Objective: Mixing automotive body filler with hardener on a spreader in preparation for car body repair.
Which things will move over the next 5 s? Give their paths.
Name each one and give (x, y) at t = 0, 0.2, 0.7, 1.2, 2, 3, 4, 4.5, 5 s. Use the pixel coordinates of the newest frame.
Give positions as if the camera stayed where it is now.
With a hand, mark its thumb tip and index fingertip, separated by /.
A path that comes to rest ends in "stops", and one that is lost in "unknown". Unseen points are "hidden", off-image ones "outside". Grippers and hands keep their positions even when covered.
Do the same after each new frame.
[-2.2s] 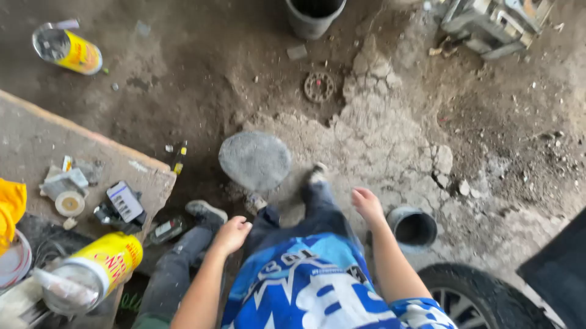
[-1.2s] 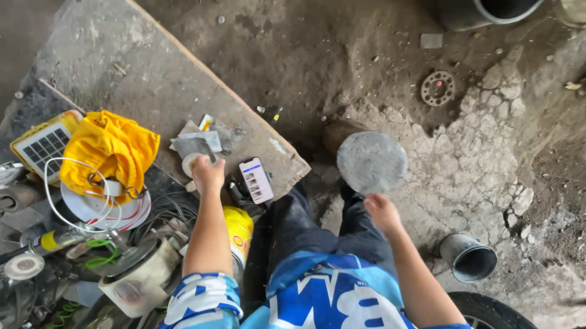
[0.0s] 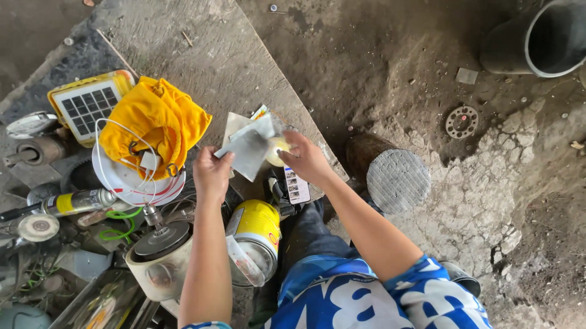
dark gray metal spreader: (245, 154) (257, 165) (276, 172) (279, 169) (319, 170) (373, 184) (429, 227) (428, 219) (407, 231)
stained light gray metal spreader: (237, 126) (237, 126) (218, 151) (235, 157) (261, 175) (292, 136) (422, 196) (416, 223) (402, 253)
left hand: (232, 154)/(225, 151) (241, 163)/(237, 156) (214, 167)/(207, 167) (225, 174)/(205, 170) (246, 181)/(245, 179) (289, 150)/(289, 147) (405, 202)/(399, 206) (421, 229)/(404, 230) (407, 249)/(386, 247)
right hand: (280, 153)/(283, 133) (271, 162)/(279, 143) (291, 170)/(291, 162) (296, 166)/(294, 162) (336, 176)/(334, 160) (381, 145)/(373, 161) (445, 196)/(438, 187) (447, 199)/(425, 197) (421, 202)/(409, 204)

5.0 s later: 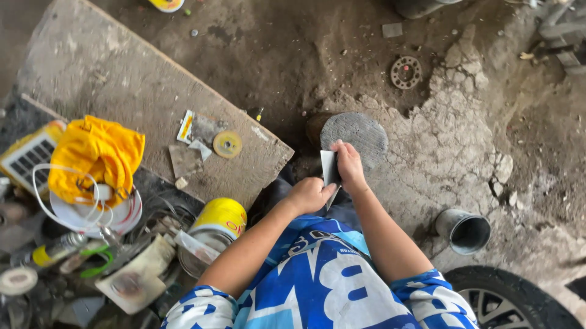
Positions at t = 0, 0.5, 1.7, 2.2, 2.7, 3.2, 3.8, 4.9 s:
yellow body filler can: (212, 234) (212, 234) (208, 234) (221, 230) (225, 223) (248, 218) (296, 229) outside
white hardener tube: (197, 248) (197, 248) (207, 235) (224, 228) (213, 207) (233, 203) (269, 232) outside
dark gray metal spreader: (328, 170) (318, 200) (271, 234) (272, 230) (263, 239) (295, 227) (367, 220) outside
stained light gray metal spreader: (332, 192) (331, 220) hidden hidden hidden hidden hidden hidden
left hand: (335, 186)/(322, 193) (330, 225)/(321, 222) (217, 246)/(168, 256) (228, 243)/(176, 239) (215, 222)/(170, 206) (227, 225)/(192, 205) (269, 277)/(231, 247) outside
right hand: (340, 142)/(333, 148) (313, 170)/(312, 182) (252, 214)/(246, 215) (255, 213)/(249, 214) (244, 210)/(237, 215) (271, 200)/(268, 210) (321, 199)/(324, 206) outside

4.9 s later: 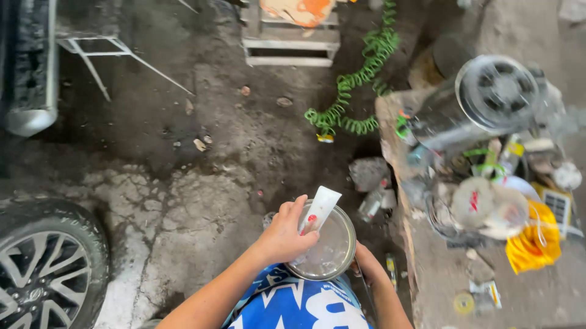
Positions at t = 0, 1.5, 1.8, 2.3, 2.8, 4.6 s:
yellow body filler can: (320, 241) outside outside outside outside outside
white hardener tube: (316, 215) outside outside outside outside outside
dark gray metal spreader: (365, 285) outside outside outside outside hidden
left hand: (315, 236)/(302, 195) outside outside outside outside outside
right hand: (351, 236)/(346, 253) outside outside outside outside outside

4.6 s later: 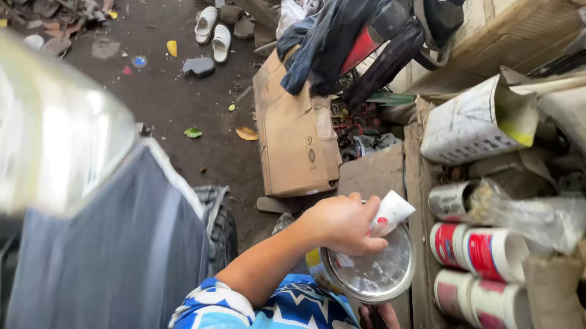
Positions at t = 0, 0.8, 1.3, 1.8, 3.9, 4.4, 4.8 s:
yellow body filler can: (364, 262) outside outside outside hidden hidden hidden
white hardener tube: (386, 216) outside outside outside hidden hidden hidden
left hand: (380, 250)/(367, 211) outside outside outside unknown

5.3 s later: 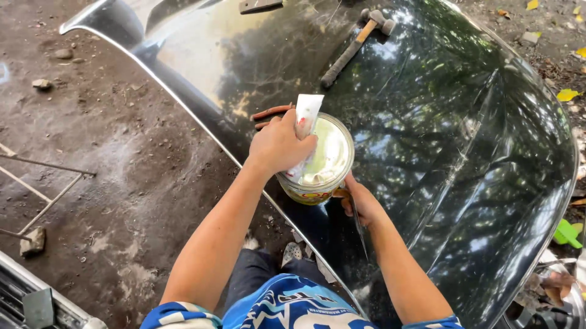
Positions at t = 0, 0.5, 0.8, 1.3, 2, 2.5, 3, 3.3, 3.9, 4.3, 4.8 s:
yellow body filler can: (316, 161) (309, 162) (309, 162) (326, 147) (373, 109) (378, 114) stops
white hardener tube: (305, 123) (299, 114) (296, 120) (308, 101) (346, 61) (317, 161) (331, 153) (319, 138) (291, 138) (239, 191) (212, 230)
dark gray metal spreader: (359, 228) (382, 257) (375, 273) (339, 228) (386, 187) (373, 246) (395, 225) (381, 204) (361, 216) (290, 220) (253, 256)
left hand: (312, 139)/(296, 119) (296, 132)/(292, 118) (297, 131)/(297, 124) (309, 101)/(319, 96) (345, 54)/(355, 58) (313, 174)/(311, 166) (333, 172)/(328, 159) (318, 156)/(315, 146) (291, 152)/(291, 144) (246, 198)/(243, 190) (216, 232)/(215, 228)
right hand: (349, 170)/(331, 182) (372, 196)/(362, 189) (370, 210)/(362, 199) (316, 190)/(340, 164) (372, 141)/(395, 123) (360, 201)/(361, 189) (384, 184)/(380, 178) (376, 167)/(379, 159) (355, 166)/(359, 163) (265, 188)/(268, 175) (235, 235)/(240, 236)

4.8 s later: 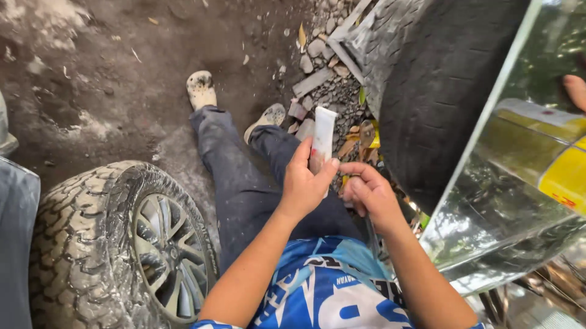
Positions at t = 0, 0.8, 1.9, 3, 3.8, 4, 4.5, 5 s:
white hardener tube: (321, 142) (279, 131) outside outside outside outside outside outside
dark gray metal spreader: (372, 238) (350, 253) (370, 265) (358, 261) (356, 262) (357, 262) (360, 269) (356, 294)
black car hood: (522, 174) (522, 174) outside (560, 104) (544, 108) (550, 113) (577, 88) (567, 88)
left hand: (336, 161)/(321, 137) (296, 146)/(285, 124) outside outside outside outside outside outside
right hand: (353, 181)/(342, 170) (356, 195)/(349, 184) (406, 254)/(390, 247) (391, 251)/(377, 251) (388, 249)/(371, 251) (391, 251)/(375, 252) (396, 253)/(373, 253) (399, 266)/(372, 243)

